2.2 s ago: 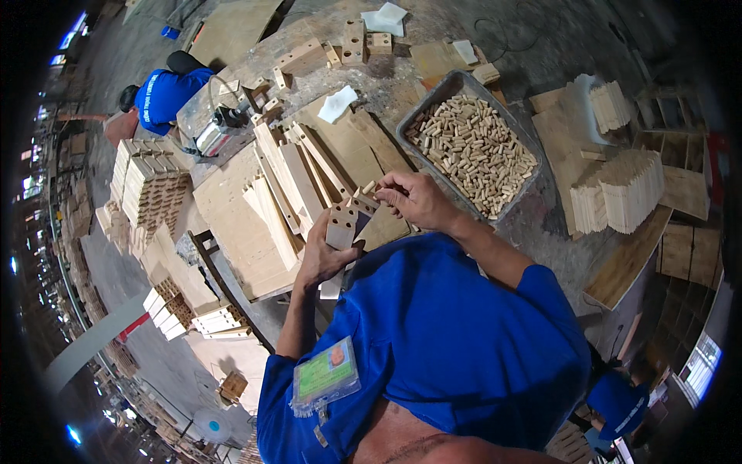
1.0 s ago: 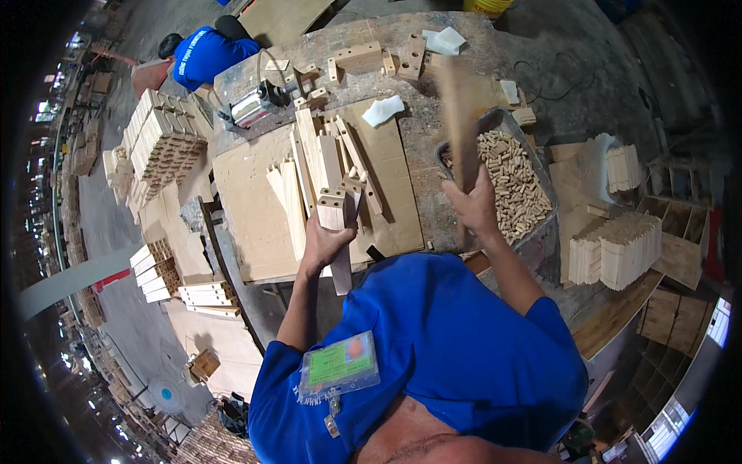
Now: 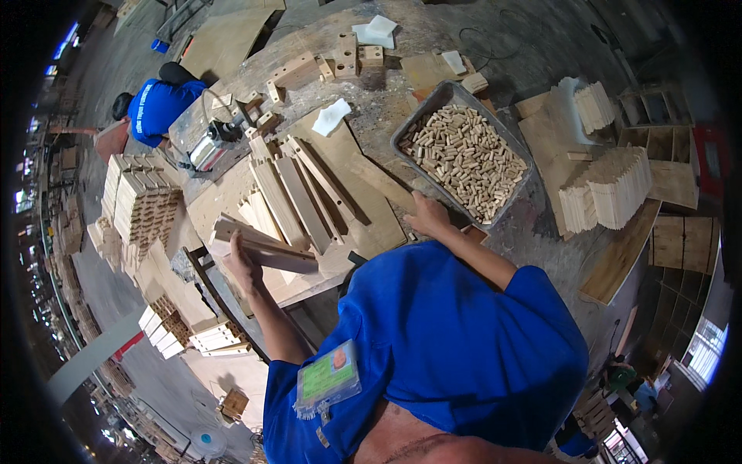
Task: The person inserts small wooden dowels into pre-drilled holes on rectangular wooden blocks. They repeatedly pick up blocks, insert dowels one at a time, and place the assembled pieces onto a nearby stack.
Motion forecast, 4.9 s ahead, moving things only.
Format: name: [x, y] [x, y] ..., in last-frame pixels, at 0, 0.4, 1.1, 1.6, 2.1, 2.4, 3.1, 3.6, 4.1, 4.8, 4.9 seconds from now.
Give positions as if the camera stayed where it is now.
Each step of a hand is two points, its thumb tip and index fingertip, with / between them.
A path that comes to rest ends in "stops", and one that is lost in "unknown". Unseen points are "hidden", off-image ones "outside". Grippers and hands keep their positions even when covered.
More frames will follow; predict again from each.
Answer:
drilled rectangular wooden block: [267, 240] [299, 236] [356, 222] [368, 226] [408, 235] [405, 231] [409, 233] [411, 233] [409, 233] [408, 234] [414, 236]
drilled rectangular wooden block: [262, 255] [284, 245] [332, 234] [344, 220] [388, 222] [385, 221] [389, 221] [391, 220] [390, 220] [388, 223] [390, 228]
small wooden dowel: hidden hidden [374, 190] hidden hidden hidden hidden hidden hidden [439, 234] [447, 236]
left hand: [238, 233]/[235, 226] [286, 228]/[282, 216] [348, 236]/[341, 218] [359, 233]/[358, 210] [401, 239]/[404, 219] [395, 238]/[399, 218] [401, 238]/[405, 215] [402, 235]/[406, 210] [402, 238]/[405, 216] [399, 238]/[405, 213] [402, 245]/[409, 221]
right hand: [405, 218]/[414, 193] [418, 166]/[424, 158] [377, 192]/[377, 186] [399, 218]/[399, 215] [435, 229]/[436, 225] [429, 229]/[432, 223] [434, 236]/[435, 228] [437, 237]/[441, 231] [435, 236]/[438, 229] [436, 239]/[439, 228] [445, 239]/[448, 230]

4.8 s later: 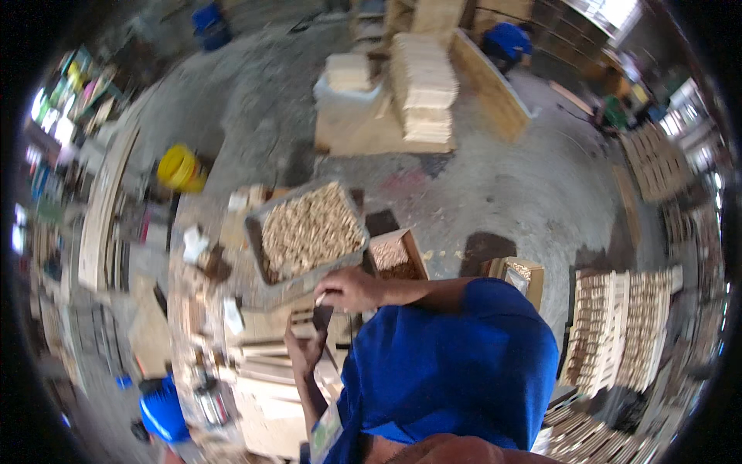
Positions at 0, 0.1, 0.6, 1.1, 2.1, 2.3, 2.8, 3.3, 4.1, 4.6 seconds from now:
drilled rectangular wooden block: [322, 318] [326, 314] [324, 321] [326, 325] [292, 337] [292, 336] [293, 336] [293, 335] [290, 345] [283, 356]
drilled rectangular wooden block: [305, 328] [310, 329] [312, 335] [315, 341] [287, 357] [288, 356] [290, 354] [289, 353] [290, 364] [287, 373]
small wooden dowel: [320, 299] [324, 295] [320, 305] [305, 314] [282, 326] [283, 325] [285, 323] [284, 322] [279, 334] [270, 345]
small wooden dowel: hidden hidden hidden hidden [298, 264] [300, 291] [295, 319] [288, 320] [287, 328] [277, 339]
left hand: [321, 327]/[305, 312] [327, 327]/[313, 312] [327, 336]/[311, 319] [328, 340]/[314, 331] [299, 348]/[290, 347] [299, 347]/[289, 344] [302, 345]/[291, 342] [304, 345]/[291, 343] [299, 353]/[289, 352] [292, 361]/[286, 361]
right hand: [321, 304]/[317, 296] [324, 297]/[321, 291] [323, 304]/[321, 297] [319, 314]/[321, 307] [302, 264]/[302, 259] [305, 287]/[303, 286] [302, 320]/[299, 319] [288, 315]/[289, 313] [284, 317]/[281, 306] [327, 302]/[316, 286]

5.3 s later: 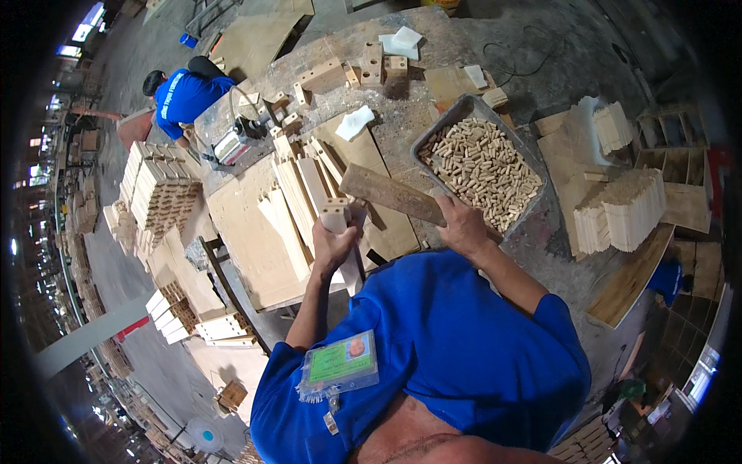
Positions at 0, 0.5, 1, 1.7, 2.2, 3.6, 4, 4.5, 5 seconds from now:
flat wooden striking stick: [403, 200] [414, 189] [423, 190] stops
drilled rectangular wooden block: [357, 218] [256, 203] [313, 198] [278, 197] [251, 197] stops
drilled rectangular wooden block: [336, 224] [261, 225] [322, 210] [356, 206] [347, 220] [384, 248] [364, 242] stops
small wooden dowel: hidden hidden hidden hidden hidden [393, 233] [368, 215] stops
left hand: [354, 227]/[350, 218] [269, 161]/[258, 149] [365, 170]/[355, 151] [384, 200]/[380, 177] [367, 223]/[363, 205] [389, 259]/[385, 231] [378, 250]/[369, 224] stops
right hand: [435, 219]/[439, 197] [417, 213]/[421, 198] [463, 184]/[471, 170] [464, 165]/[460, 169] [400, 191]/[395, 181] [398, 237]/[399, 228] [423, 207]/[419, 202] [409, 220]/[406, 208] [391, 233]/[388, 221]

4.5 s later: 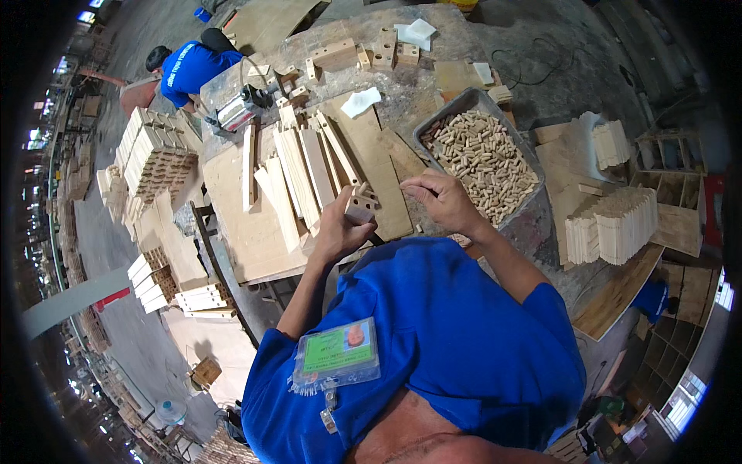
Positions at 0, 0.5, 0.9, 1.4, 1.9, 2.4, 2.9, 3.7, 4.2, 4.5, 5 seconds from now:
flat wooden striking stick: [406, 159] [406, 159] [406, 159] [406, 159] [406, 159] [406, 159] [406, 159] [410, 164] [408, 169] [448, 109] [385, 176]
drilled rectangular wooden block: [359, 211] [363, 215] [358, 213] [351, 213] [359, 216] [367, 216] [376, 223] [352, 212] [337, 205] [342, 199] [335, 208]
small wooden dowel: [363, 188] [368, 190] [360, 190] [354, 192] [361, 193] [369, 195] [384, 202] [352, 186] [333, 180] [339, 174] hidden
small wooden dowel: hidden hidden hidden hidden hidden [445, 186] [395, 205] [364, 191] [345, 181] [351, 177] hidden
left hand: [370, 221]/[363, 195] [374, 222]/[369, 198] [370, 221]/[365, 195] [364, 219]/[364, 199] [372, 220]/[371, 199] [379, 226]/[376, 199] [384, 233]/[381, 203] [366, 216]/[357, 201] [353, 207]/[341, 194] [354, 202]/[343, 190] [348, 203]/[336, 191]
right hand: [407, 193]/[405, 182] [389, 201]/[387, 190] [416, 194]/[417, 190] [478, 242]/[480, 236] [481, 206]/[483, 202] [449, 188]/[445, 186] [401, 211]/[401, 201] [425, 188]/[427, 163] [420, 194]/[431, 173] [424, 159]/[434, 140] [419, 196]/[417, 166]

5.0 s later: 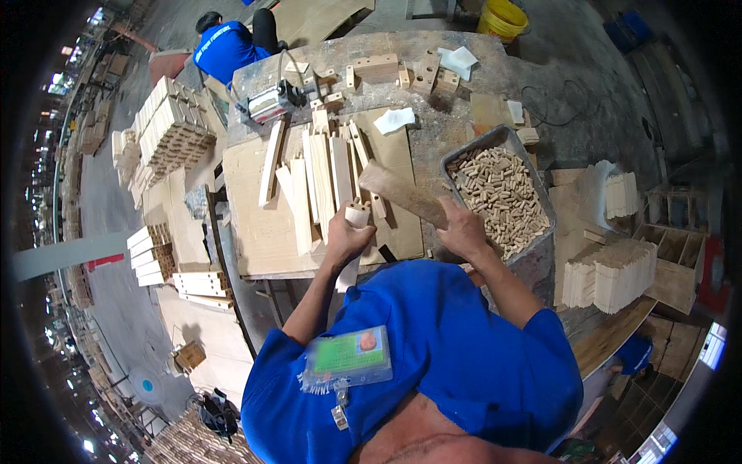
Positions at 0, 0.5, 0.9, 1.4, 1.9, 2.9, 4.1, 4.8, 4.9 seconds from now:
flat wooden striking stick: [412, 200] [436, 207] [420, 188] [420, 188] [420, 188] [420, 188] [420, 188] [427, 203] [426, 206]
drilled rectangular wooden block: [356, 220] [282, 177] [332, 212] [357, 222] [390, 228] [389, 224] [398, 235] [372, 219] [368, 217]
small wooden dowel: hidden hidden hidden hidden [414, 215] [400, 208] [403, 220] [368, 203] [363, 201]
small wooden dowel: hidden hidden hidden hidden [422, 227] [416, 213] [413, 225] [378, 205] [375, 203]
left hand: [369, 218]/[359, 204] [298, 162]/[269, 146] [361, 199]/[348, 184] [380, 221]/[373, 199] [401, 236]/[399, 211] [399, 230]/[392, 206] [411, 236]/[399, 221] [384, 218]/[375, 214] [379, 215]/[370, 211]
right hand: [438, 223]/[442, 195] [430, 233]/[440, 214] [474, 209]/[470, 197] [485, 190]/[483, 190] [423, 215]/[424, 210] [421, 206]/[419, 199] [413, 221]/[426, 214] [441, 230]/[447, 207] [437, 232]/[446, 210]

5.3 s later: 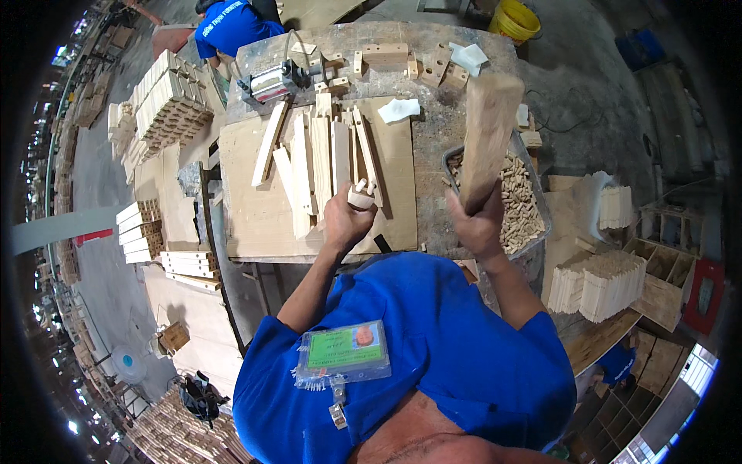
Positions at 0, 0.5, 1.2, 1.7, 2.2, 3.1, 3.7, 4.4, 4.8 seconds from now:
flat wooden striking stick: [486, 145] [401, 190] [396, 191] [434, 188] [425, 186] [425, 209] stops
drilled rectangular wooden block: [359, 202] [359, 201] [360, 202] [308, 171] [286, 180] stops
bunch of drilled wooden blocks: [188, 264] [188, 264] [188, 264] [188, 264] [183, 266] [193, 264] [193, 274] [200, 277] [227, 233]
left hand: [371, 202]/[359, 196] [374, 204]/[364, 195] [370, 205]/[361, 191] [307, 130]/[265, 123] [203, 278]/[188, 271] [211, 269]/[200, 247] [203, 272]/[188, 259] [210, 276]/[198, 259] [231, 267]/[217, 237]
right hand: [446, 200]/[465, 173] [442, 218]/[445, 189] [432, 219]/[436, 188] [435, 218]/[445, 200] [431, 217]/[448, 193] [425, 233]/[451, 220] [414, 243]/[435, 235] [420, 234]/[437, 228] [297, 258]/[298, 218]

